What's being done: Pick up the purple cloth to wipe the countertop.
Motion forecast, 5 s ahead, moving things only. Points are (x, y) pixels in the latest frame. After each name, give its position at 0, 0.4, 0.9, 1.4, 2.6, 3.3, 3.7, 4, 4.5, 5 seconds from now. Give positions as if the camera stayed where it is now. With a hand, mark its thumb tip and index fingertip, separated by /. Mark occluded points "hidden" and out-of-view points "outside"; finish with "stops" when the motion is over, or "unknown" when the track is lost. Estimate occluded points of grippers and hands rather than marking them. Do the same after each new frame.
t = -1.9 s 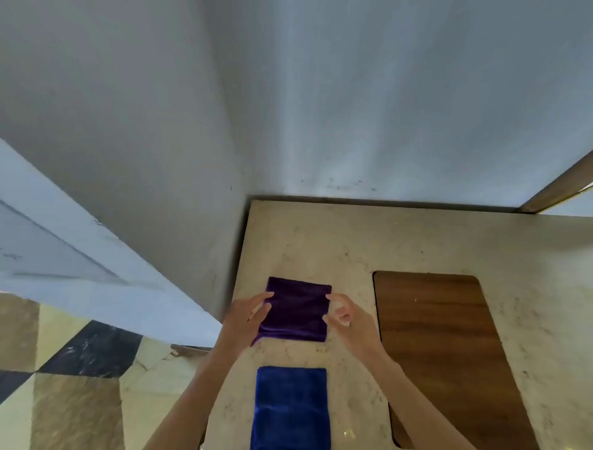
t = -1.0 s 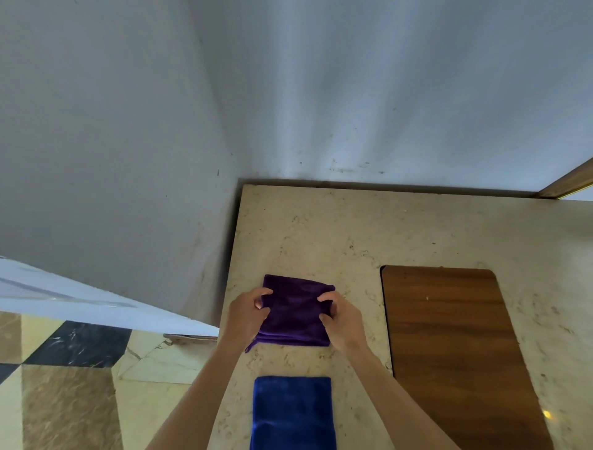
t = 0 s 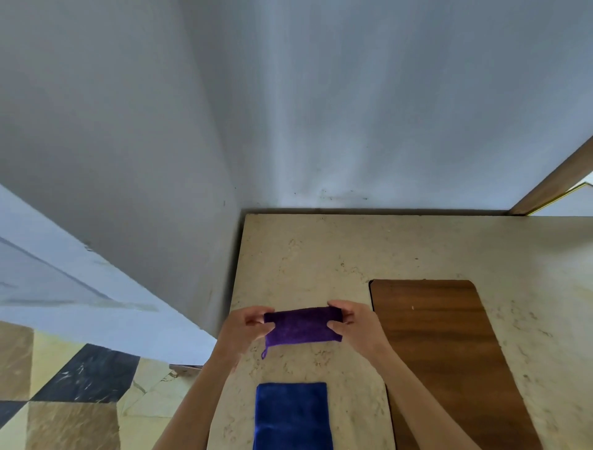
purple cloth: (302, 326) (332, 321) outside outside outside outside outside outside (579, 278) outside
left hand: (269, 329)/(275, 316) (275, 320)/(286, 309) (537, 403)/outside outside outside outside (570, 345)/(551, 321) (569, 344)/(547, 321) stops
right hand: (331, 326)/(329, 305) (380, 316)/(370, 297) outside unknown

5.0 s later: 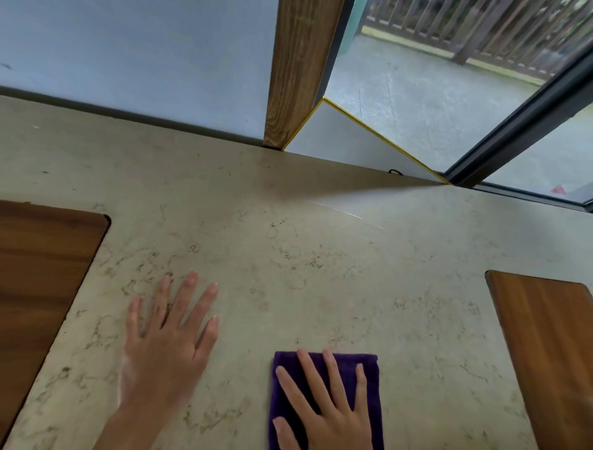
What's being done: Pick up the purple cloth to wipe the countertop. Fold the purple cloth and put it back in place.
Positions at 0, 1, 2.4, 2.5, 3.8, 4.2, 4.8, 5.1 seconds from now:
purple cloth: (326, 408) (306, 208) (327, 387) (328, 393) (333, 390) outside hidden hidden
left hand: (209, 323)/(205, 285) (204, 321)/(205, 283) (209, 317)/(210, 281) (210, 318)/(211, 281) (291, 372)/(293, 369) (304, 402)/(337, 429) unknown
right hand: (273, 425)/(276, 369) (272, 201)/(274, 178) (279, 386)/(284, 341) (279, 389)/(283, 344) (378, 380)/(375, 376) (461, 427)/(482, 444) unknown

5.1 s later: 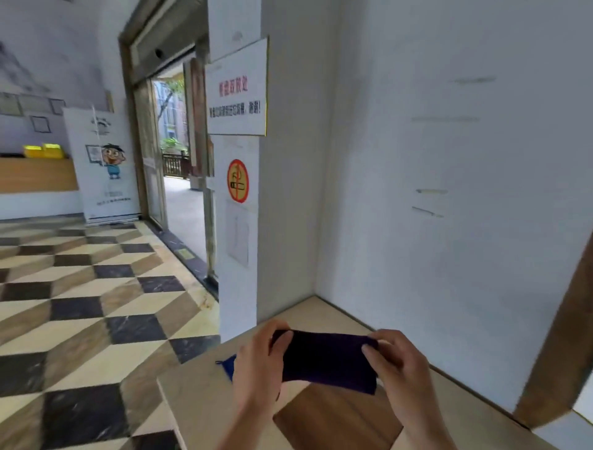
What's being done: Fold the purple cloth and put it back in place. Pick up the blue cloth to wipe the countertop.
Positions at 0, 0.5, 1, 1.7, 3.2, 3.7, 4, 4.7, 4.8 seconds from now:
purple cloth: (327, 360) (201, 294) (245, 277) (282, 316) (286, 340) stops
blue cloth: (229, 367) (229, 367) (229, 367) (229, 367) (246, 366) (245, 361) (244, 353) (258, 260) (256, 258)
left hand: (286, 333)/(296, 335) (176, 280)/(175, 270) (230, 268)/(233, 258) (272, 310)/(280, 306) (243, 353)/(239, 358) (238, 351)/(246, 343) (237, 342)/(244, 340) (267, 260)/(270, 250) (271, 261)/(270, 249)
right hand: (365, 353)/(365, 345) (232, 291)/(233, 282) (263, 277)/(264, 268) (290, 321)/(300, 311) (258, 369)/(260, 373) (253, 379)/(259, 370) (255, 370)/(261, 367) (288, 280)/(288, 274) (293, 282)/(283, 269)

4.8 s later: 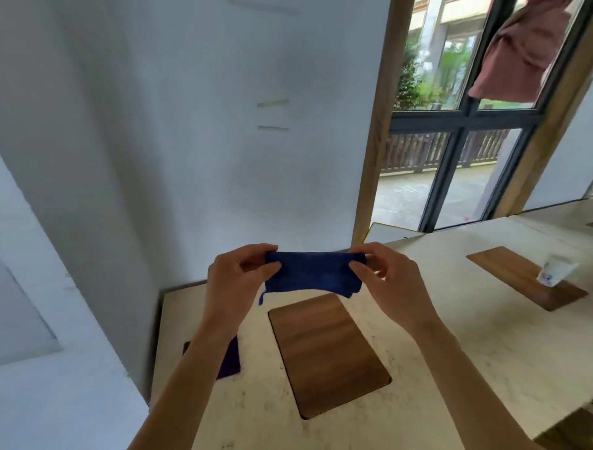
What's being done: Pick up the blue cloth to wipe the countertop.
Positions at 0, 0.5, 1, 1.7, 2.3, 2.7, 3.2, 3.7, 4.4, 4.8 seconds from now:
blue cloth: (314, 272) (571, 297) outside (508, 285) (459, 309) (460, 320) (473, 340) (413, 299) (384, 263) (447, 319)
left hand: (275, 266)/(280, 248) (530, 277)/(551, 261) (560, 257)/(571, 241) (487, 280)/(494, 269) (459, 321)/(453, 303) (446, 315)/(434, 306) (395, 308)/(385, 297) (394, 311)/(381, 303) stops
right hand: (353, 261)/(349, 253) outside outside (524, 268)/(521, 261) (479, 306)/(469, 295) (473, 310)/(469, 308) (460, 339)/(447, 327) (401, 298)/(394, 286) (375, 262)/(369, 256) (434, 320)/(424, 306)

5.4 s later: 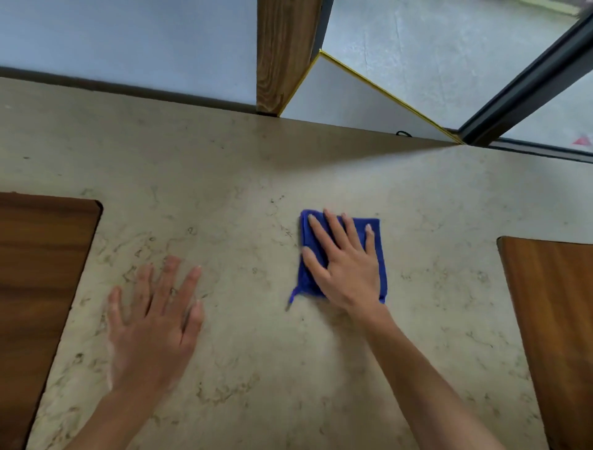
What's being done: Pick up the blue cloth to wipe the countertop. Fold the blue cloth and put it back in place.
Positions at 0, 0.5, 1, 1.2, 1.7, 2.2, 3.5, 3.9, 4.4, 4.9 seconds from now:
blue cloth: (341, 257) (355, 159) (358, 311) (375, 428) (402, 241) (404, 166) (322, 352) (315, 357) (318, 355) (318, 344)
left hand: (193, 305)/(190, 267) (193, 304)/(190, 267) (193, 303)/(189, 266) (193, 305)/(191, 268) (188, 300)/(185, 267) (193, 301)/(189, 263) (195, 302)/(192, 264) (193, 304)/(195, 264) (285, 355)/(286, 321) (286, 329)/(286, 325)
right hand: (307, 250)/(315, 216) (326, 150)/(331, 128) (322, 309)/(328, 269) (332, 432)/(338, 379) (372, 235)/(375, 206) (376, 156)/(382, 136) (282, 348)/(290, 310) (309, 348)/(304, 320) (351, 361)/(355, 327) (355, 337)/(352, 332)

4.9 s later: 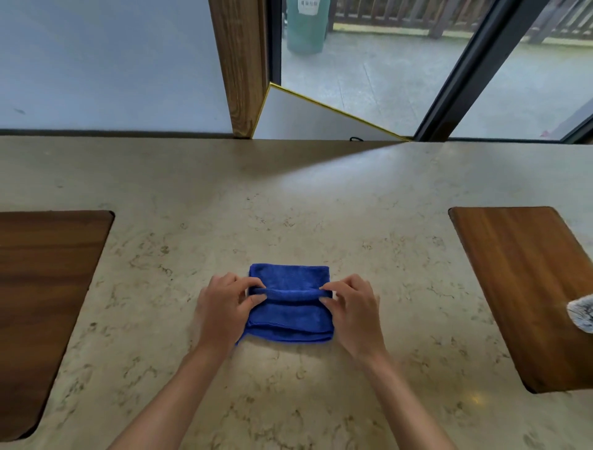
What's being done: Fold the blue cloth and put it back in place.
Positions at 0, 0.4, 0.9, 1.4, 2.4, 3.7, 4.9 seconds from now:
blue cloth: (289, 302) (284, 307) hidden hidden hidden hidden outside
left hand: (263, 294)/(262, 290) (243, 291)/(246, 291) unknown

